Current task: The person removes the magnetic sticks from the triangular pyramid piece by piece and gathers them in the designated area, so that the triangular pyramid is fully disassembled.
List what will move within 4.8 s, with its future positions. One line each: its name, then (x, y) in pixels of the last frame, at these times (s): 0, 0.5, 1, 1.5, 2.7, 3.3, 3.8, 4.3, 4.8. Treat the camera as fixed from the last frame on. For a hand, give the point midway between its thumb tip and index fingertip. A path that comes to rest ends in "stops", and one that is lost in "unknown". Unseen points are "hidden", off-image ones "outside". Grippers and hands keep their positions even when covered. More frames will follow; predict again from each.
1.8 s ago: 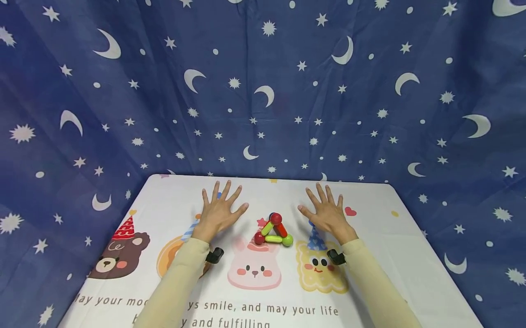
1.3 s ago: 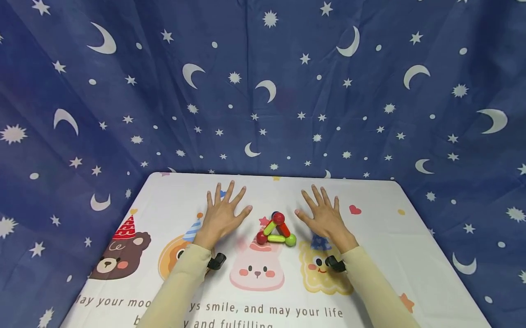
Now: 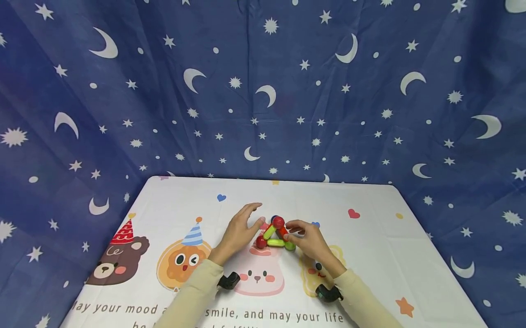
red magnetic ball: (279, 222) (279, 222) (280, 219) (281, 219) (254, 213) (248, 220) (253, 222) stops
red magnetic ball: (261, 242) (261, 242) (261, 242) (261, 242) (263, 240) (271, 239) (277, 237) stops
green magnetic ball: (290, 245) (290, 245) (290, 245) (290, 245) (289, 230) (294, 226) (299, 224) stops
yellow-green magnetic stick: (269, 232) (269, 232) hidden hidden (259, 226) (259, 229) (264, 229) stops
yellow-green magnetic stick: (275, 242) (275, 242) (275, 242) (275, 242) (277, 234) (283, 233) (288, 230) stops
red magnetic stick: (284, 232) (284, 232) (286, 228) (287, 227) (301, 227) (307, 225) (312, 226) (310, 227) (315, 228)
red magnetic stick: hidden hidden hidden hidden (267, 226) (271, 226) (276, 224) stops
left hand: (262, 211) (273, 219) (281, 218) (281, 218) (254, 212) (249, 220) (252, 223) stops
right hand: (284, 231) (281, 232) (283, 229) (283, 227) (301, 226) (308, 225) (312, 226) (311, 221) (287, 220)

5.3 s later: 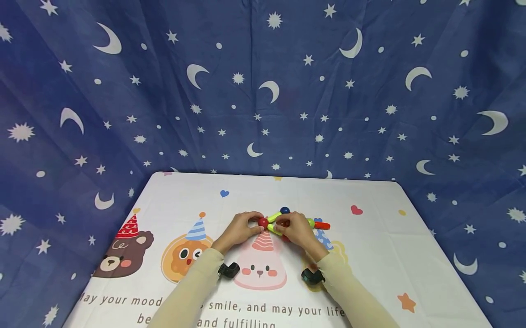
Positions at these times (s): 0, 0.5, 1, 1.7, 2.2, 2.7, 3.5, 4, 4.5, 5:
red magnetic ball: (263, 222) (263, 222) (263, 222) (263, 222) (262, 222) (263, 222) (262, 222) (262, 222) (257, 218) (238, 204)
left hand: (263, 223) (263, 223) (262, 223) (261, 223) (262, 222) (262, 223) (262, 222) (261, 223) (257, 218) (239, 204)

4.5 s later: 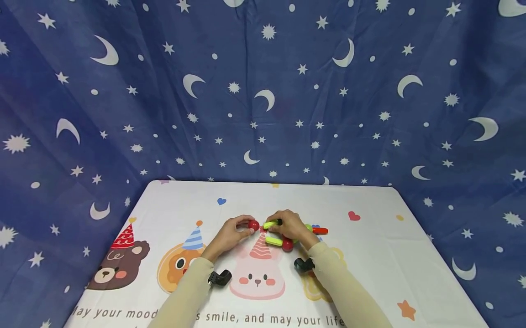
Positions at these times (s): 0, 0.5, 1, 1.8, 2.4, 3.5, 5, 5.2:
red magnetic ball: (254, 225) (235, 211) (226, 203) stops
left hand: (254, 225) (236, 212) (226, 203) (224, 202) (227, 197) (264, 219) (269, 223) (267, 223)
right hand: (267, 225) (267, 226) (266, 226) (266, 226) (270, 225) (271, 222) (277, 219) (277, 219)

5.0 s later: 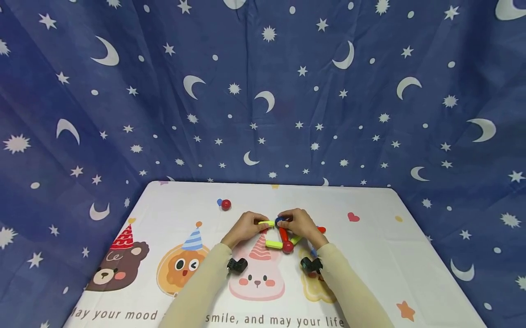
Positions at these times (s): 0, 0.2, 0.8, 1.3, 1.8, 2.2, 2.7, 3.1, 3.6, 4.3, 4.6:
yellow-green magnetic stick: (266, 224) (264, 224) (251, 222) (229, 221) (223, 222) stops
left hand: (269, 224) (267, 224) (254, 223) (231, 221) (226, 222) (224, 222) (228, 216) (250, 224) (270, 238) stops
right hand: (277, 220) (277, 220) (277, 220) (277, 220) (277, 220) (277, 221) (277, 220) (277, 220) (278, 218) (281, 226) (282, 236)

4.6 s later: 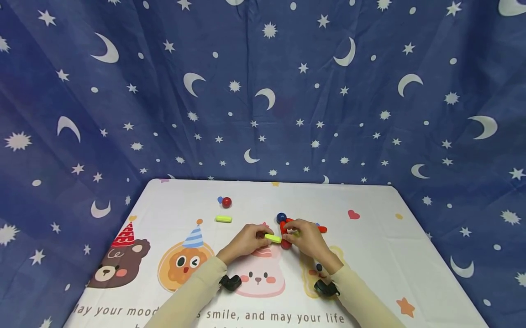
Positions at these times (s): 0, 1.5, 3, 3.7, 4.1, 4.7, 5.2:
yellow-green magnetic stick: (273, 238) (267, 241) (223, 229) stops
left hand: (271, 239) (268, 243) (223, 230) (220, 228) (220, 225) (233, 226) (248, 231)

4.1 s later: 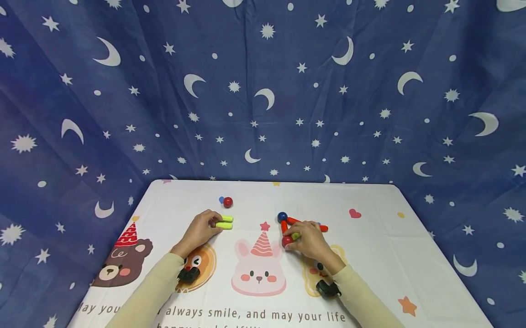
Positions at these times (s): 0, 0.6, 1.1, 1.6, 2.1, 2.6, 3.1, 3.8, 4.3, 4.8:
red magnetic ball: (287, 241) (287, 241) (287, 242) (283, 239) (281, 237) (281, 236) (279, 235) (273, 228) stops
left hand: (222, 225) (234, 226) (249, 231) (265, 233) (275, 236) (281, 236) (281, 236) (275, 229) stops
right hand: (284, 242) (286, 242) (290, 240) (286, 238) (285, 235) (284, 235) (283, 236) (285, 236) (281, 221) (276, 223)

